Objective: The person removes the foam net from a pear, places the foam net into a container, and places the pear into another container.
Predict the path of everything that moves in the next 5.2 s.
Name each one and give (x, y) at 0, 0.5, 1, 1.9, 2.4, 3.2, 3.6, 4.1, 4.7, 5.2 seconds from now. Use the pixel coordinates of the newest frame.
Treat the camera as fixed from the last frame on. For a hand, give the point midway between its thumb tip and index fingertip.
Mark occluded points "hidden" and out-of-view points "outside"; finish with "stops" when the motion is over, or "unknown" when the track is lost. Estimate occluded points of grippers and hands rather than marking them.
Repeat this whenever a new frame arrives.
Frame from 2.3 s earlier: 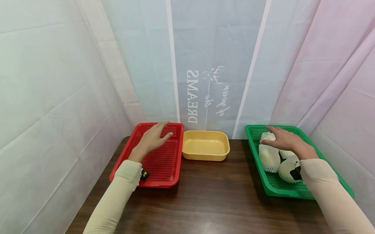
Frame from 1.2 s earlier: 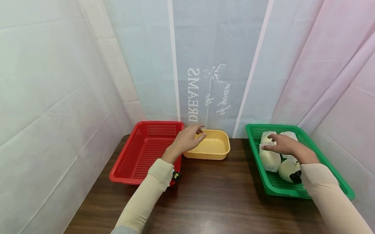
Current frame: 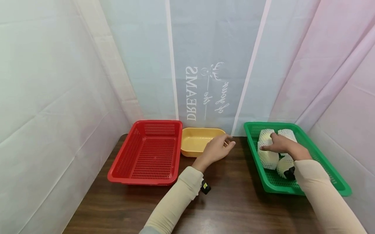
left hand: (238, 141) (250, 149) (257, 155) (263, 164) stops

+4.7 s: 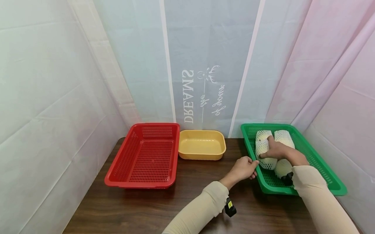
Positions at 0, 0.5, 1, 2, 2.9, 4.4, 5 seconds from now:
yellow pear: (267, 153) (267, 150) (266, 149) (263, 140) (253, 135) (236, 132) (229, 134)
white foam net: (267, 155) (267, 151) (266, 151) (263, 142) (253, 138) (235, 136) (229, 136)
left hand: (262, 166) (261, 166) (261, 169) (255, 158) (244, 140) (232, 131) (228, 133)
right hand: (270, 148) (270, 144) (270, 143) (268, 135) (257, 132) (239, 131) (233, 133)

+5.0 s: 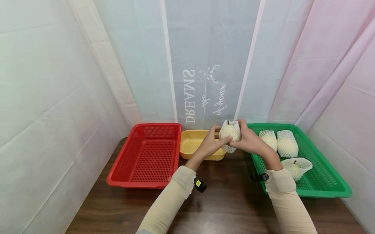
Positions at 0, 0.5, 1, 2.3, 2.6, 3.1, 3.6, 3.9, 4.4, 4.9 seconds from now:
yellow pear: (230, 133) (226, 135) (220, 138) (216, 148) (215, 151) (213, 157) (211, 163) (211, 166) (211, 169) (211, 171)
white foam net: (230, 136) (226, 137) (220, 139) (216, 150) (215, 152) (213, 158) (211, 164) (211, 166) (211, 169) (211, 172)
left hand: (230, 132) (227, 134) (222, 137) (217, 147) (217, 150) (214, 157) (213, 164) (213, 166) (213, 169) (214, 172)
right hand: (235, 132) (231, 134) (225, 138) (222, 151) (222, 153) (219, 159) (217, 165) (216, 167) (217, 170) (218, 173)

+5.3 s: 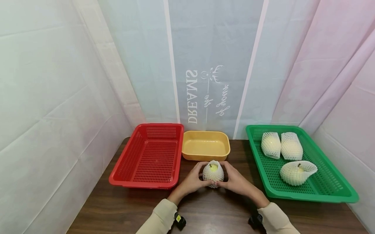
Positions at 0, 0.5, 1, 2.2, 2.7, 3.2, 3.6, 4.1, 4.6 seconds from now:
left hand: (216, 174) (217, 171) (218, 167) (219, 168) (219, 175) stops

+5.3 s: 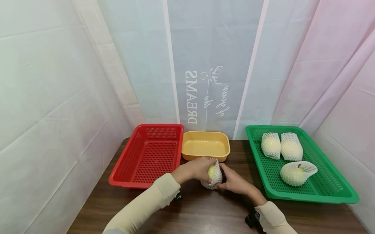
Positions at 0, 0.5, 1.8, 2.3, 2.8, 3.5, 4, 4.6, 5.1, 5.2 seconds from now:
yellow pear: (212, 172) (211, 170) (209, 166) (209, 164) (208, 161) (206, 158) (205, 156) (203, 151) (200, 147) (200, 146)
white foam net: (214, 177) (213, 176) (212, 176) (211, 176) (212, 174) (212, 173) (212, 172) (212, 168) (212, 165) (212, 165)
left hand: (218, 174) (217, 175) (215, 169) (214, 166) (213, 164) (211, 160) (209, 158) (208, 152) (205, 148) (204, 147)
right hand: (218, 177) (217, 177) (218, 180) (218, 178) (219, 177) (218, 175) (221, 175) (221, 171) stops

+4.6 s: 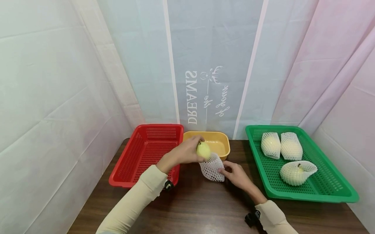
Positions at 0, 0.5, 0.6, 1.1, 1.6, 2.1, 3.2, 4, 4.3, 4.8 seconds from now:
yellow pear: (203, 150) (200, 146) (200, 145) (196, 141) (192, 138) (187, 135) (177, 129) (172, 129) (170, 130) (169, 132)
white foam net: (212, 168) (212, 165) (212, 164) (211, 161) (209, 158) (206, 153) (201, 144) (199, 140) stops
left hand: (208, 152) (205, 147) (204, 146) (201, 143) (197, 140) (192, 135) (183, 130) (177, 129) (174, 130) (173, 131)
right hand: (221, 171) (223, 169) (223, 168) (223, 165) (221, 161) (218, 156) (212, 148) (208, 144) stops

